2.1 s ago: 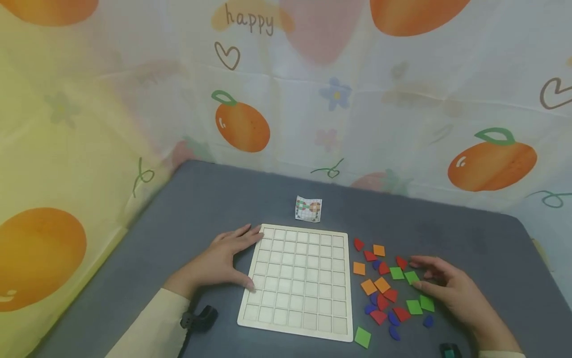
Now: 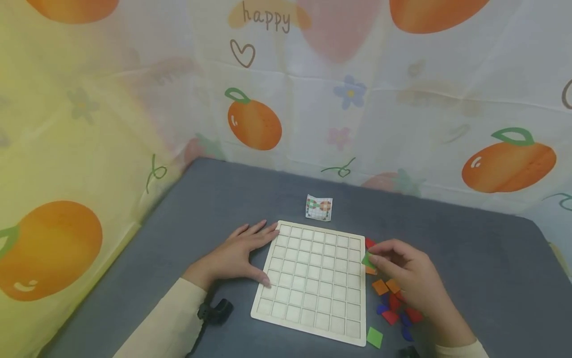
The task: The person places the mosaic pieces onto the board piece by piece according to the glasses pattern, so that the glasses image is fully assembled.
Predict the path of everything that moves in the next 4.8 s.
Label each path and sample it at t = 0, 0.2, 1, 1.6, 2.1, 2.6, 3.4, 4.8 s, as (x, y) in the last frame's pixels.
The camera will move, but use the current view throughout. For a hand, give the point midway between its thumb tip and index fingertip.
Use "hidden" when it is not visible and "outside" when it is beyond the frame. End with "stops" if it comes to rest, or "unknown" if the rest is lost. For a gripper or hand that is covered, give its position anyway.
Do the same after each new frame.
green square tile: (368, 260) (352, 257) (294, 239) (283, 240) (284, 239) (281, 240) (281, 240) (291, 241)
right hand: (362, 255) (346, 251) (289, 233) (279, 235) (282, 236) (277, 237) (274, 240) (287, 242)

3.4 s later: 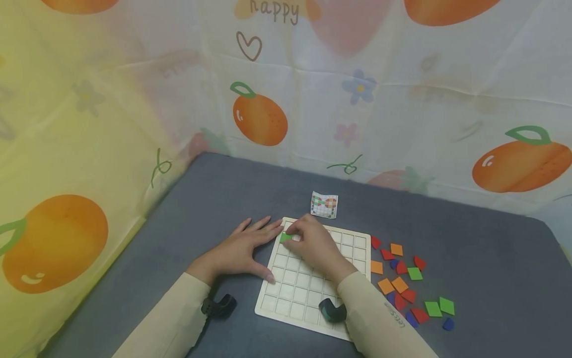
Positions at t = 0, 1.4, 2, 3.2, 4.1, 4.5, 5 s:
green square tile: (286, 238) (296, 239) stops
right hand: (279, 237) (291, 239) (291, 238) (302, 216) (398, 219) (428, 227) (412, 239)

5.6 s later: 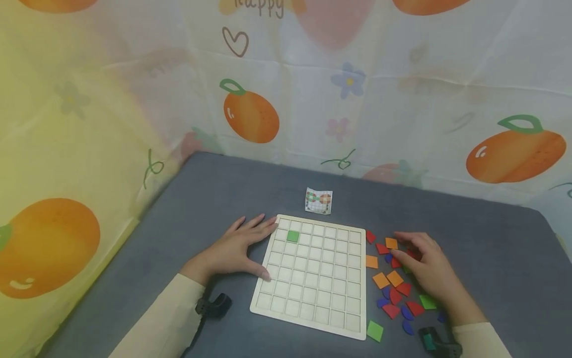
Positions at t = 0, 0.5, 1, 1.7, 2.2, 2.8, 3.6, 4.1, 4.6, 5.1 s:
orange square tile: (391, 243) (392, 248) (395, 243) (359, 233) (316, 232) (282, 243) stops
right hand: (385, 242) (385, 247) (390, 240) (355, 228) (312, 229) (279, 239) (274, 242) (279, 228) (309, 223) (354, 224)

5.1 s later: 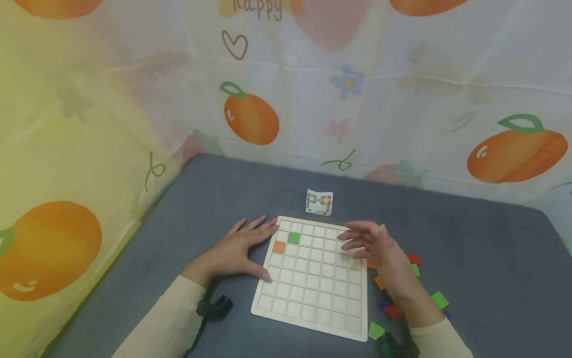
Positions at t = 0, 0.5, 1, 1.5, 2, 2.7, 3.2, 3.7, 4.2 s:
orange square tile: (372, 263) (372, 263) (372, 263) (372, 262) (374, 264) (375, 257) (354, 254) (326, 250) (311, 244)
right hand: (354, 225) (389, 233) (371, 248) (364, 260) (366, 262) (369, 251) (349, 250) (322, 246) (308, 242)

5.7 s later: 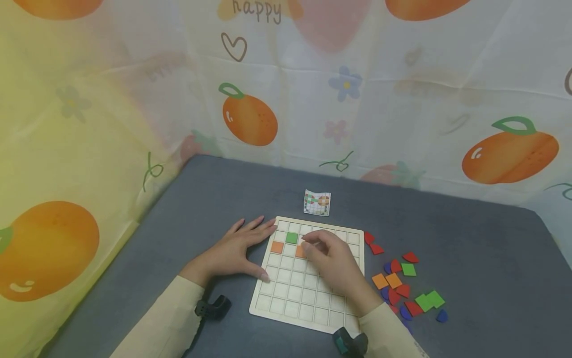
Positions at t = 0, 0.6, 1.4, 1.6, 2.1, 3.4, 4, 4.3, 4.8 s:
right hand: (296, 241) (311, 226) (359, 221) (376, 225) (412, 240) (401, 267) (401, 269) (401, 267) (398, 264)

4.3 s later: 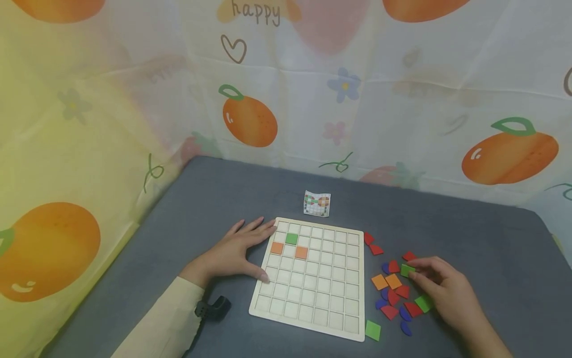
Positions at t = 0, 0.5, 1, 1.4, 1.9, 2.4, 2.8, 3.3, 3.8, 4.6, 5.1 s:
green square tile: (407, 271) (402, 268) (376, 269) (349, 268) (314, 268) (292, 263) (286, 262) stops
right hand: (401, 268) (398, 265) (371, 265) (345, 266) (311, 265) (288, 258) (284, 259) (283, 259) (281, 256) (319, 242) (359, 240)

